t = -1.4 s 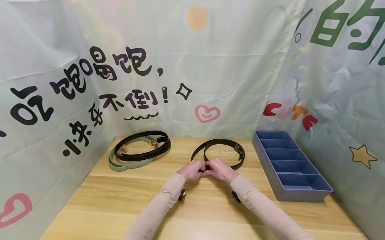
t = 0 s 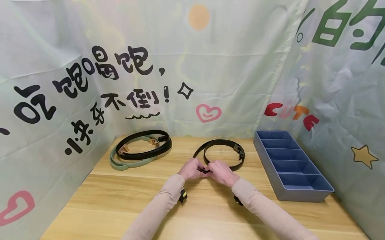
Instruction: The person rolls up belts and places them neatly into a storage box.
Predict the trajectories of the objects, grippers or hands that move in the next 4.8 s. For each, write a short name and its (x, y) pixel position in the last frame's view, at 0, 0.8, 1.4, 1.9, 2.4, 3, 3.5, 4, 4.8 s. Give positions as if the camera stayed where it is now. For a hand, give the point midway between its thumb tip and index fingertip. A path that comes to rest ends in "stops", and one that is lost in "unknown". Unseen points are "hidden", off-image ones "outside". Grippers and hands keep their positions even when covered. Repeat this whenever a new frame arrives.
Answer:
left hand: (209, 176) (209, 176) (208, 176) (207, 176) (205, 176) (204, 176) stops

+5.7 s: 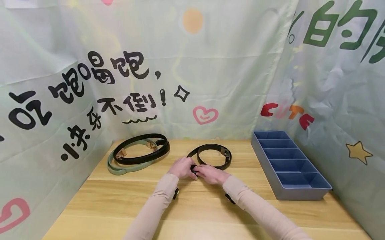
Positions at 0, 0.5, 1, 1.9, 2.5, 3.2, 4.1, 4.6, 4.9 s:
right hand: (198, 174) (198, 175) (197, 174) (236, 158) (205, 168) (201, 173) stops

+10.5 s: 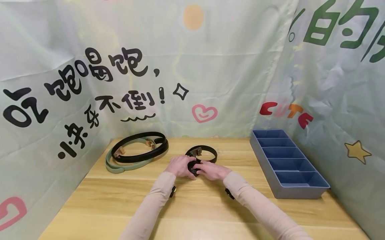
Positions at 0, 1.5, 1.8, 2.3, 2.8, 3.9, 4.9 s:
right hand: (198, 172) (203, 160) (208, 164) (211, 164) (223, 160) (200, 172) (199, 175)

